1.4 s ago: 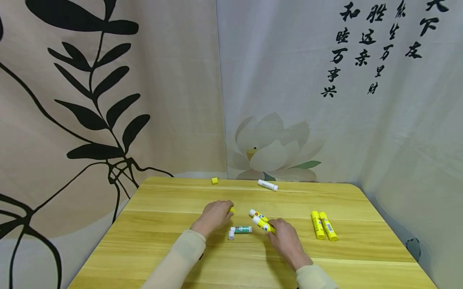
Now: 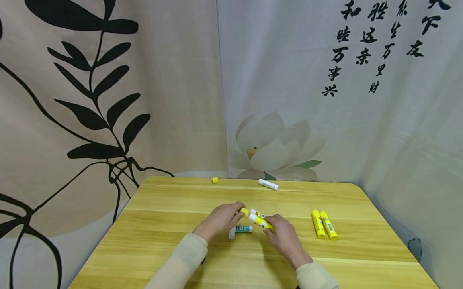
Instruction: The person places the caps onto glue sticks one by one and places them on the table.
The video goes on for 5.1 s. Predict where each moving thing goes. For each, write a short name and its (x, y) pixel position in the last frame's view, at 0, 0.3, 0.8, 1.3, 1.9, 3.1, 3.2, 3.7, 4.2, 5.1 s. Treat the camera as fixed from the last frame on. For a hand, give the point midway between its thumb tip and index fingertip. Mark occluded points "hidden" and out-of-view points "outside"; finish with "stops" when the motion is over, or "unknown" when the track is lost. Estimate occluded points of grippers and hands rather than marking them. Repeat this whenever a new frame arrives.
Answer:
yellow glue stick cap: (245, 212) (246, 212) (247, 214) (248, 216) (247, 217) (247, 216) (247, 216) (248, 217) (249, 217) (255, 215)
left hand: (242, 211) (244, 213) (245, 215) (247, 218) (247, 219) (246, 216) (246, 216) (246, 216) (241, 218) (229, 222)

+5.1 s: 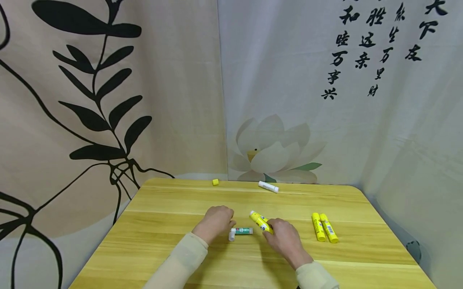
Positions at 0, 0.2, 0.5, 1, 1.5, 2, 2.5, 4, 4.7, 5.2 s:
yellow glue stick: (264, 226) (265, 225) (268, 225) (274, 224) (281, 225) (288, 223) (294, 223) (306, 224) (307, 224) (309, 228)
yellow glue stick cap: (255, 217) (257, 217) (259, 216) (266, 215) (273, 215) (282, 213) (289, 213) (304, 216) stops
right hand: (262, 228) (264, 227) (267, 227) (273, 226) (281, 226) (287, 225) (293, 229) (307, 229) (309, 229) (304, 225)

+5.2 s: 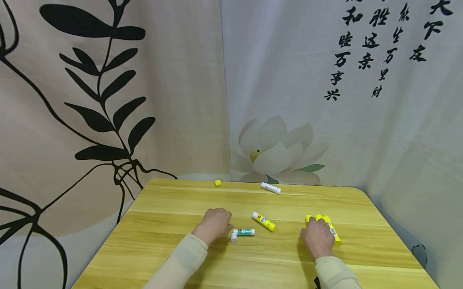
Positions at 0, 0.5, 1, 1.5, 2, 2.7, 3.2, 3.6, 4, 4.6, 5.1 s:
left hand: (226, 226) (225, 225) (224, 225) (222, 225) (222, 224) (219, 222) (218, 221) (217, 220) (216, 219) (215, 217) (212, 214)
right hand: (307, 227) (301, 224) (297, 223) (290, 221) (279, 219) (266, 220) (262, 223) stops

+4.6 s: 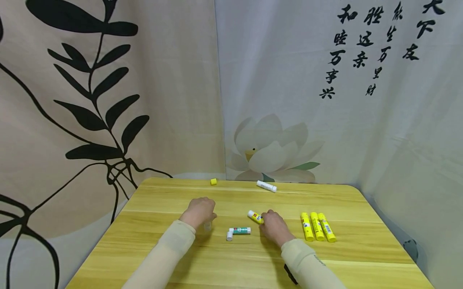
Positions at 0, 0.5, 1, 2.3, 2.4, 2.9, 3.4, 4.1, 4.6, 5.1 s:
yellow glue stick: (259, 219) (259, 219) (260, 219) (256, 223) (256, 225) (257, 226) (257, 226) (258, 227) stops
left hand: (210, 216) (208, 213) (204, 210) (202, 208) (203, 207) (205, 203) (206, 197) (207, 191) (207, 189) (210, 186)
right hand: (259, 223) (260, 223) (261, 223) (258, 226) (258, 227) (258, 230) (258, 230) (258, 232) stops

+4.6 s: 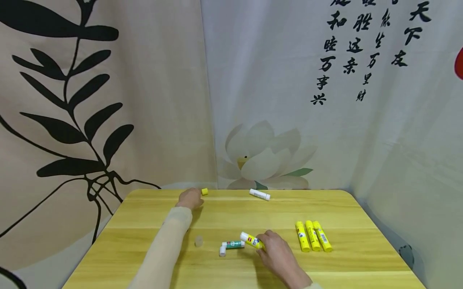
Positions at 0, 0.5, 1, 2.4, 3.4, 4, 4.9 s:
yellow glue stick cap: (204, 192) (204, 192) (207, 192) (209, 196) (205, 200) (204, 205) (214, 211)
left hand: (198, 199) (200, 196) (203, 195) (203, 198) (200, 205) (200, 208) (210, 214)

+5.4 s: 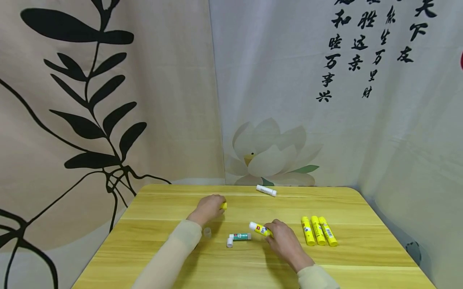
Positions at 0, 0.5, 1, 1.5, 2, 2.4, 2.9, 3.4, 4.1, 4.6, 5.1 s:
yellow glue stick cap: (224, 206) (226, 208) (228, 210) (230, 214) (234, 215) (238, 218) (242, 220) (244, 222) (245, 223) stops
left hand: (221, 209) (223, 211) (226, 213) (227, 217) (232, 219) (236, 221) (240, 223) (242, 225) (244, 228) stops

